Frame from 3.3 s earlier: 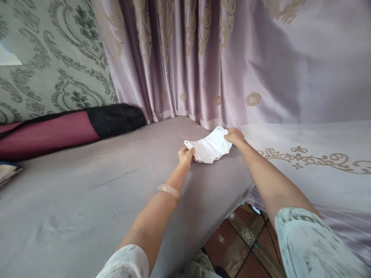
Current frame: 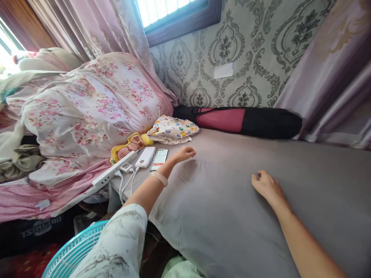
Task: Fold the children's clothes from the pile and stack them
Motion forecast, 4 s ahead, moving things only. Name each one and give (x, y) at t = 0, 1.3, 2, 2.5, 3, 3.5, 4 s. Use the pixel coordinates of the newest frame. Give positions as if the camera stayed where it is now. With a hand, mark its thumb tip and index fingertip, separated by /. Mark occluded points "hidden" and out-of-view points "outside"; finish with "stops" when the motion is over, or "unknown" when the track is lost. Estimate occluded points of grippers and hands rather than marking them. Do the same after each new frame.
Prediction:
cream child's shirt with colorful letter print: (173, 127) (184, 121) (273, 152) (268, 159) (299, 180) (304, 187) (284, 175)
left hand: (195, 153)/(195, 156) (186, 107)/(183, 107) (292, 109)/(294, 91) (273, 119)/(270, 109) (278, 139)/(265, 142) (284, 164)/(279, 160) (252, 132)/(249, 134)
right hand: (257, 173)/(261, 170) (253, 176)/(253, 177) (326, 158)/(326, 158) (299, 157)/(292, 150) (348, 164)/(337, 162) (367, 164)/(363, 173) (331, 163)/(320, 160)

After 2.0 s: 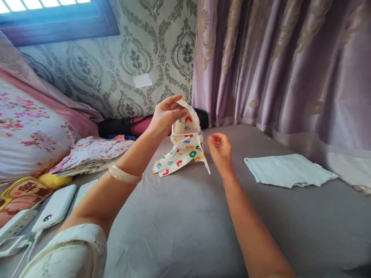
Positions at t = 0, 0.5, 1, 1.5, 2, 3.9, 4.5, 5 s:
cream child's shirt with colorful letter print: (184, 143) (183, 149) (200, 158) (207, 160) (193, 158) (181, 129) (163, 128) (157, 141)
left hand: (183, 109)/(182, 96) (176, 118)/(173, 111) (184, 133)/(179, 137) (194, 149)/(194, 147) (165, 132)/(167, 134) unknown
right hand: (210, 137)/(212, 136) (201, 141)/(197, 137) (215, 137)/(214, 138) (225, 134)/(227, 139) (211, 140)/(209, 139) (212, 76)/(212, 82) (235, 64)/(227, 67) outside/(223, 8)

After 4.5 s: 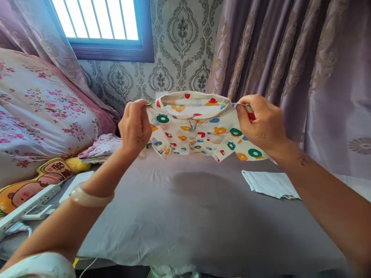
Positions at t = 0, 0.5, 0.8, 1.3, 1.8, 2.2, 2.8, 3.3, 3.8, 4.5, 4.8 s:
cream child's shirt with colorful letter print: (196, 131) (186, 140) (188, 167) (189, 187) (189, 181) (187, 181) (188, 179) (190, 183) (190, 183) (189, 182) (188, 179)
right hand: (240, 106)/(235, 106) (238, 88)/(237, 86) (211, 119)/(212, 121) (206, 152)/(206, 153) (205, 150)/(203, 150) (213, 153)/(218, 158) (220, 157)/(222, 156) (200, 148)/(198, 148) (197, 150)/(197, 151) (192, 155)/(195, 152) (195, 153)/(196, 151)

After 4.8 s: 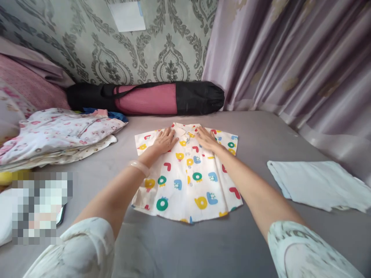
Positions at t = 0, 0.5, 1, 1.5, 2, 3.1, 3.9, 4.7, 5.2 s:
cream child's shirt with colorful letter print: (188, 170) (186, 166) (187, 169) (185, 171) (185, 171) (186, 166) (188, 164) (186, 178) (185, 177)
left hand: (176, 139)/(173, 131) (147, 169)/(142, 166) (145, 178)/(142, 185) (146, 181)/(142, 189) (140, 187)/(136, 182) (174, 151)/(171, 146) (178, 157)/(173, 148) (191, 236)/(188, 204) (166, 200)/(164, 181)
right hand: (196, 133)/(198, 128) (209, 170)/(208, 158) (230, 182)/(233, 182) (227, 182)/(231, 190) (234, 189)/(239, 184) (196, 150)/(198, 144) (197, 153)/(199, 142) (190, 225)/(186, 198) (207, 201)/(201, 181)

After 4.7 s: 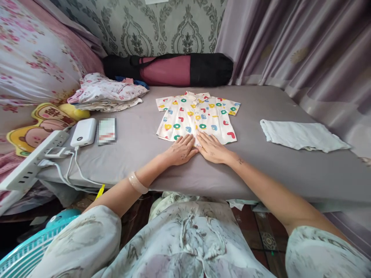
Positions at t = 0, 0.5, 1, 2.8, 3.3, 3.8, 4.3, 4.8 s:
left hand: (198, 151)/(196, 139) (182, 131)/(180, 124) (183, 129)/(178, 125) (238, 104)/(236, 105) (214, 90)/(214, 90) (199, 99)/(195, 97) (204, 108)/(206, 99) (218, 136)/(215, 128)
right hand: (197, 146)/(195, 136) (210, 132)/(207, 124) (211, 128)/(213, 120) (228, 132)/(226, 133) (224, 130)/(222, 128) (211, 136)/(210, 137) (212, 132)/(213, 124) (206, 111)/(207, 106)

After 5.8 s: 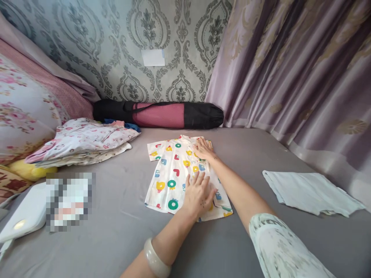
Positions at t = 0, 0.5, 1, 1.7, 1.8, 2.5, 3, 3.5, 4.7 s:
left hand: (216, 190)/(211, 178) (202, 185)/(200, 174) (196, 180)/(196, 174) (194, 178)/(195, 175) (194, 178)/(196, 175) (192, 178)/(194, 175) (189, 175)/(190, 172) (185, 173)/(186, 172) (158, 173)/(157, 176)
right hand: (194, 145)/(197, 139) (192, 144)/(197, 140) (196, 143)/(201, 139) (183, 147)/(186, 141) (181, 149)/(184, 143) (201, 150)/(203, 145) (203, 163)/(205, 155) (203, 177)/(202, 166) (180, 158)/(176, 159)

